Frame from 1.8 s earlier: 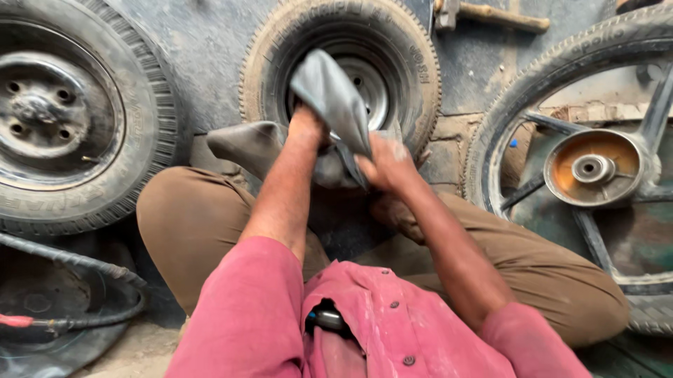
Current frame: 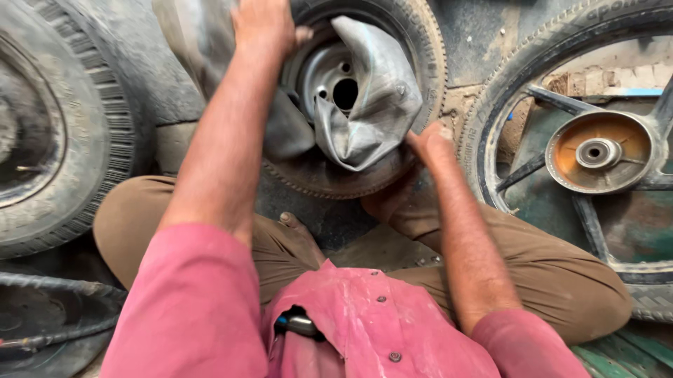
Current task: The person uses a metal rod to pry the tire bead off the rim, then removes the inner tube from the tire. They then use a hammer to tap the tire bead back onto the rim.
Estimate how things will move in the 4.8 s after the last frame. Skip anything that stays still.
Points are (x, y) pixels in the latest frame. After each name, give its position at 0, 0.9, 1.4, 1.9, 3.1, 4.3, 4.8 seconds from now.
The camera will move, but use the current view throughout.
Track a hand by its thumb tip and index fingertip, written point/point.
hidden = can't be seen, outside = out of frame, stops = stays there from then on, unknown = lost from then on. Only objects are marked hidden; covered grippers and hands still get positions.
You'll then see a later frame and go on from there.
small dusty tire: (336, 84) (348, 94) (342, 90) (337, 82) (324, 92) (326, 97) (323, 86)
silver steel wheel rim: (339, 92) (346, 96) (342, 88) (345, 82) (328, 98) (303, 109) (307, 92)
grey inner tube: (373, 105) (362, 116) (359, 123) (350, 120) (367, 104) (366, 139) (358, 129)
brownish-grey rubber liner: hidden (232, 145) (232, 145) (232, 145) (264, 164) (238, 190) (238, 190)
right hand: (403, 129)/(435, 132) (362, 64)/(370, 53) (368, 85)/(373, 77) (366, 143)/(369, 134) (530, 151)/(544, 112) (315, 69)/(320, 56) (310, 81)/(313, 70)

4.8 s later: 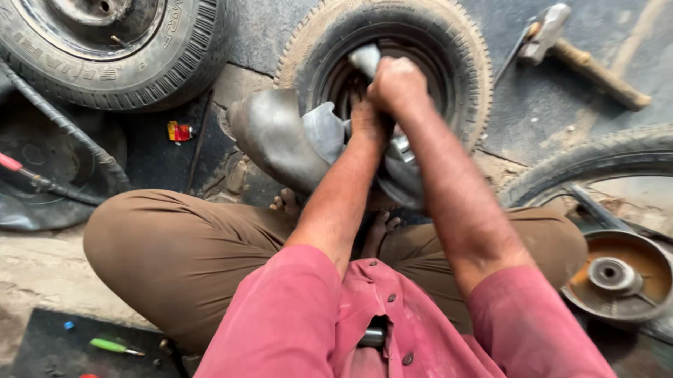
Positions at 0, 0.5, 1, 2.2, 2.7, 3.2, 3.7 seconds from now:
small dusty tire: (384, 94) (388, 102) (391, 116) (406, 132) (386, 103) (408, 117) (474, 107)
silver steel wheel rim: (368, 92) (401, 110) hidden hidden hidden hidden (395, 101)
grey inner tube: (397, 147) (375, 144) (432, 136) (500, 168) (512, 151) (499, 183) hidden
brownish-grey rubber liner: (279, 136) (279, 136) (270, 169) (317, 117) (438, 60) (520, 66) hidden
left hand: (390, 122)/(383, 97) (394, 116)/(389, 101) (366, 179)/(347, 149) (440, 145)/(440, 133) (290, 108)/(330, 98) (439, 130)/(357, 56) (545, 142)/(446, 47)
right hand: (378, 84)/(385, 76) (394, 188)/(399, 168) (383, 150)/(387, 123) (387, 119)/(386, 114) (439, 78)/(431, 64) (507, 87)/(479, 84) (488, 104)/(463, 115)

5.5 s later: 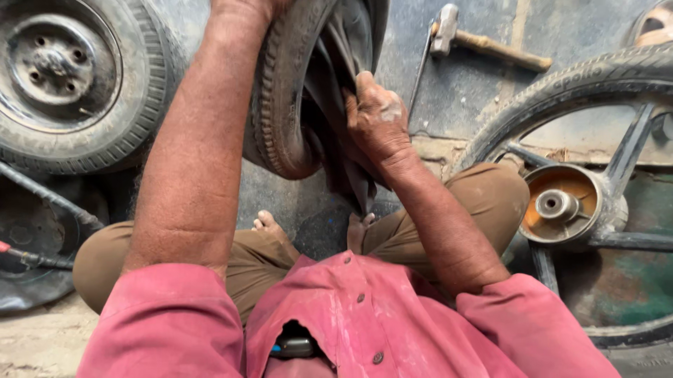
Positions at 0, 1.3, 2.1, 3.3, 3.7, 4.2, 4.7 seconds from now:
small dusty tire: hidden (312, 103) (321, 99) (314, 112) (312, 107) (320, 120) (318, 121)
grey inner tube: (342, 116) (327, 98) (330, 114) (324, 180) (316, 195) stops
brownish-grey rubber liner: (352, 158) (384, 162) (339, 165) (345, 135) (341, 153) (340, 154) (325, 140)
right hand: (349, 93)/(359, 92) (300, 139)/(317, 125) (288, 125)/(289, 125) (354, 155)/(363, 148) (299, 104)/(309, 105) (304, 120)/(313, 115) (323, 145)/(333, 137)

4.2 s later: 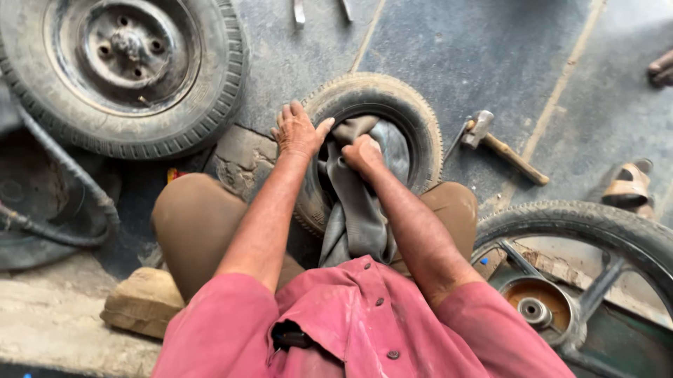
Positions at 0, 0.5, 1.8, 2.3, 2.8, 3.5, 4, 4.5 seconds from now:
small dusty tire: (366, 155) (364, 156) (367, 159) (372, 154) (378, 149) (375, 157) stops
grey inner tube: (342, 215) (340, 220) (348, 189) (380, 226) (373, 121) (375, 182) (372, 185) (371, 199)
brownish-grey rubber liner: (361, 189) (360, 174) (370, 187) (362, 182) (366, 184) (289, 14) (344, 61) (344, 61)
left hand: (332, 123)/(293, 103) (337, 113)/(298, 105) (337, 126)/(295, 96) (340, 126)/(296, 95) (344, 121)/(300, 94) (345, 123)/(306, 97) (343, 126)/(303, 99) (328, 121)/(303, 120)
right hand: (348, 150)/(355, 148) (368, 179)/(376, 174) (437, 153)/(420, 178) (398, 152)/(391, 157) (379, 199)/(367, 203) (371, 37)/(391, 44) (393, 165)/(420, 163) (366, 125)/(355, 107)

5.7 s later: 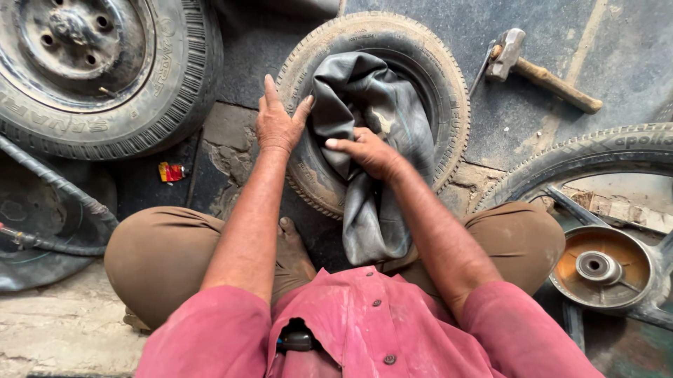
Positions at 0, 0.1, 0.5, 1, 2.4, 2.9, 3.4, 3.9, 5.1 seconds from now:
grey inner tube: (379, 147) (381, 143) (376, 138) (386, 136) (376, 139) (373, 137) (372, 137) (381, 144) (399, 148)
left hand: (310, 92)/(264, 75) (309, 95)/(265, 80) (296, 87)/(271, 93) (311, 85)/(286, 91) (300, 87)/(276, 96) (299, 85)/(275, 93) (300, 85)/(275, 94) (300, 97)/(273, 107) (285, 115)/(280, 127)
right hand: (336, 148)/(329, 141) (341, 146)/(330, 131) (330, 123)/(329, 118) (342, 132)/(343, 130) (331, 118)/(334, 114) (331, 130)/(337, 127) (334, 147)/(333, 148) (337, 153)/(333, 146) (320, 138)/(321, 132)

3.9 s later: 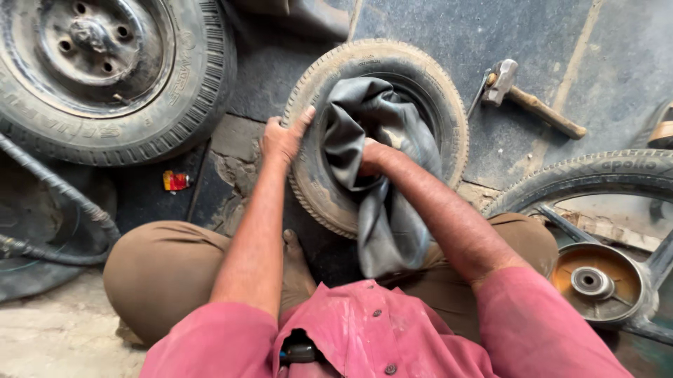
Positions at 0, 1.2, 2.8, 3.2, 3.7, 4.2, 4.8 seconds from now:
small dusty tire: (375, 139) (377, 138) (363, 140) (370, 130) (364, 128) (372, 130) (374, 122)
silver steel wheel rim: hidden hidden (363, 142) (370, 132) (364, 134) (373, 135) (377, 128)
grey inner tube: (387, 158) (409, 163) hidden outside stops
left hand: (312, 110)/(284, 118) (296, 128)/(289, 138) (301, 123)/(299, 135) (304, 127)/(299, 133) (307, 129)/(298, 132) (263, 131)/(277, 147) (286, 93)/(288, 119)
right hand: (343, 164)/(339, 158) (333, 151)/(333, 145) outside (254, 89)/(231, 61) (360, 136)/(365, 118) (355, 160)/(359, 149) (340, 131)/(351, 122)

